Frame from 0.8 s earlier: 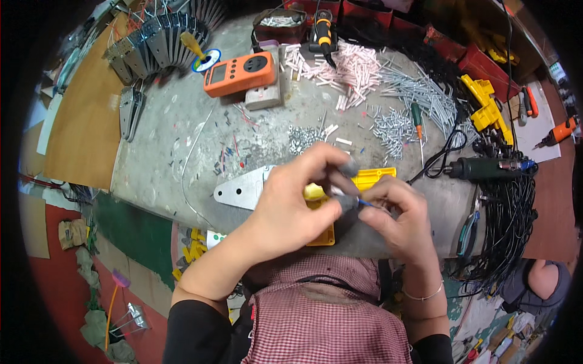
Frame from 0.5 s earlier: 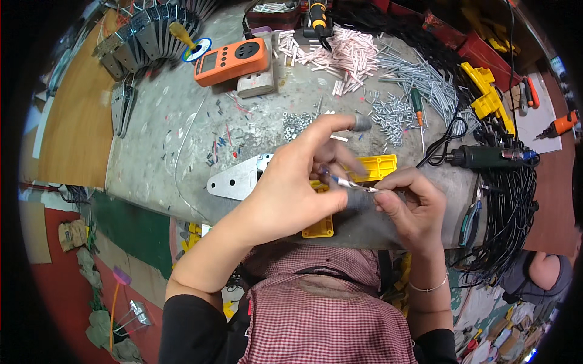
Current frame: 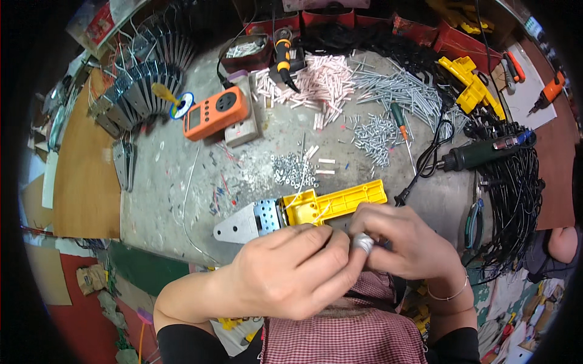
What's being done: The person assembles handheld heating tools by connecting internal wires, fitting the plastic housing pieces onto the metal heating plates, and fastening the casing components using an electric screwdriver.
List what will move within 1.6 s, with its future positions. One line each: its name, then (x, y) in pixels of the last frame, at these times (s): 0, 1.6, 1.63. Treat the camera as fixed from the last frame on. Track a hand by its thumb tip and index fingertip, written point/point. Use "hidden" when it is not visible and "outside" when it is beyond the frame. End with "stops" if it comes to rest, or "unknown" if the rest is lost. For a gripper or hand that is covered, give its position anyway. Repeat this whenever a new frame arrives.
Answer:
left hand: (332, 267)/(355, 245) (278, 133)/(288, 115) (282, 136)/(290, 117)
right hand: (359, 248)/(358, 235) (368, 219)/(370, 220) (363, 216)/(366, 218)

